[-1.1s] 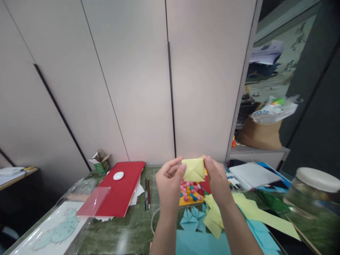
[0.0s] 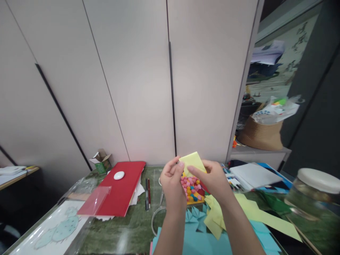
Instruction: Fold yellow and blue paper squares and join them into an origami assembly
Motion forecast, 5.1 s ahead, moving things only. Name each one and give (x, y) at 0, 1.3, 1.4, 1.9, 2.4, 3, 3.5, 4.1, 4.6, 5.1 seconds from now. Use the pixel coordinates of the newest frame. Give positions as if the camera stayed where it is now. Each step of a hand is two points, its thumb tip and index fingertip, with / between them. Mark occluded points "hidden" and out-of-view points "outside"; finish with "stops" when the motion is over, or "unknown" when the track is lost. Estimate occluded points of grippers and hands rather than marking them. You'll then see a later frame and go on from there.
folded yellow paper square: (192, 164) (189, 161) (189, 160) (184, 153) (184, 152) (184, 152) (185, 153) (188, 154) stops
right hand: (189, 167)/(187, 169) (184, 172)/(183, 178) (184, 172)/(186, 181) (199, 159)/(196, 162) (197, 162)/(194, 164) (201, 158)/(195, 162) (201, 158)/(196, 164) (200, 160)/(197, 168) (198, 159)/(196, 164) (211, 154)/(199, 161)

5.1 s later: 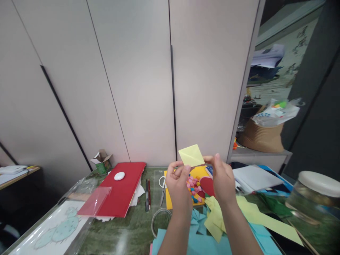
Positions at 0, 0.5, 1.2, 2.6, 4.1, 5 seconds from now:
folded yellow paper square: (191, 156) (188, 155) (188, 155) (200, 173) (207, 166) (197, 174)
left hand: (189, 165)/(183, 165) (186, 164)/(180, 163) (186, 164)/(180, 162) (194, 169)/(190, 159) (202, 176)/(197, 167) (201, 177)/(191, 166)
right hand: (212, 156)/(200, 162) (203, 157)/(198, 162) (203, 158)/(195, 162) (205, 160)/(205, 168) (215, 156)/(213, 162) (199, 162)/(203, 172)

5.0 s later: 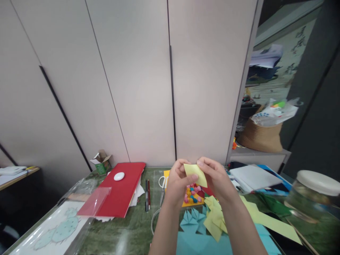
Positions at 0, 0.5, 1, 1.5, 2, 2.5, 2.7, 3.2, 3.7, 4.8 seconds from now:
folded yellow paper square: (195, 174) (193, 165) (194, 165) (195, 168) (193, 170) (199, 174) (192, 168) (190, 170) (193, 171) (195, 171)
left hand: (199, 176)/(190, 166) (189, 164)/(186, 160) (190, 165)/(187, 159) (195, 169)/(192, 163) (194, 167)/(192, 165) (197, 170)/(194, 165) (187, 164)/(183, 157) (186, 165)/(184, 158) (187, 166)/(189, 162) (187, 169)/(190, 162)
right hand: (198, 162)/(202, 172) (206, 154)/(201, 165) (193, 166)/(192, 159) (191, 170)/(193, 168) (195, 164)/(195, 166) (200, 158)/(200, 167) (205, 160)/(199, 154) (197, 179)/(192, 171) (199, 180)/(195, 171) (201, 172)/(200, 173)

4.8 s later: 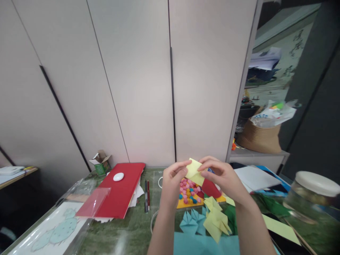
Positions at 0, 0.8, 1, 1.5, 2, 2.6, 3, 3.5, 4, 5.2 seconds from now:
folded yellow paper square: (195, 171) (197, 171) (197, 170) (197, 169) (198, 169) (198, 170) (200, 171) (198, 169) (197, 167) (193, 164)
left hand: (187, 169)/(190, 163) (191, 168)/(188, 163) (191, 168)/(186, 163) (191, 167)/(186, 161) (191, 167)/(187, 163) (192, 168)/(187, 164) (193, 168)/(189, 164) (192, 168)/(187, 163) (189, 167)/(185, 163) (184, 164)/(180, 161)
right hand: (201, 173)/(200, 174) (197, 163)/(197, 160) (196, 166)/(193, 157) (195, 166)/(192, 167) (195, 167)/(192, 168) (199, 161)/(198, 167) (204, 160)/(201, 166) (201, 159)/(197, 168) (193, 166)/(191, 168) (192, 169)/(188, 169)

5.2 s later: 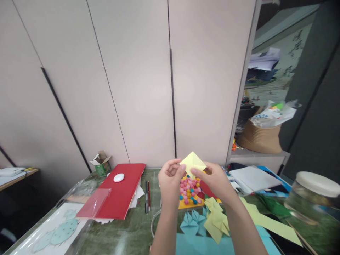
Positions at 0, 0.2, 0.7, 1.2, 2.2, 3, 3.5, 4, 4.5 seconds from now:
folded yellow paper square: (193, 164) (192, 164) (190, 161) (189, 161) (198, 167) (199, 168) (203, 167) (205, 167) (201, 166)
left hand: (184, 165)/(180, 162) (183, 164)/(179, 162) (182, 164)/(178, 162) (180, 163)/(176, 160) (193, 168)/(185, 157) (197, 173)/(198, 164) (197, 172)/(196, 168) (200, 175)/(199, 170) (194, 170)/(194, 165)
right hand: (192, 170)/(188, 170) (191, 171)/(189, 176) (191, 172)/(192, 179) (191, 173)/(192, 180) (196, 167)/(194, 166) (199, 163)/(200, 167) (207, 160)/(210, 164) (211, 159)/(212, 162) (215, 154)/(205, 157)

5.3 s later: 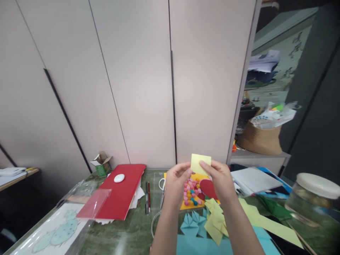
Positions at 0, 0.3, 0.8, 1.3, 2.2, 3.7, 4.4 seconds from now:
folded yellow paper square: (201, 164) (202, 165) (202, 164) (202, 165) (195, 167) (192, 166) (195, 171)
left hand: (192, 170)/(193, 165) (192, 170)/(193, 165) (192, 170)/(194, 165) (195, 175)/(195, 161) (191, 174)/(186, 155) (194, 170)/(189, 160) (191, 168)/(193, 170)
right hand: (201, 162)/(196, 162) (206, 161)/(206, 167) (208, 158)/(206, 162) (207, 157)/(201, 156) (201, 159)/(197, 167) (193, 173)/(190, 165) (196, 167)/(195, 171)

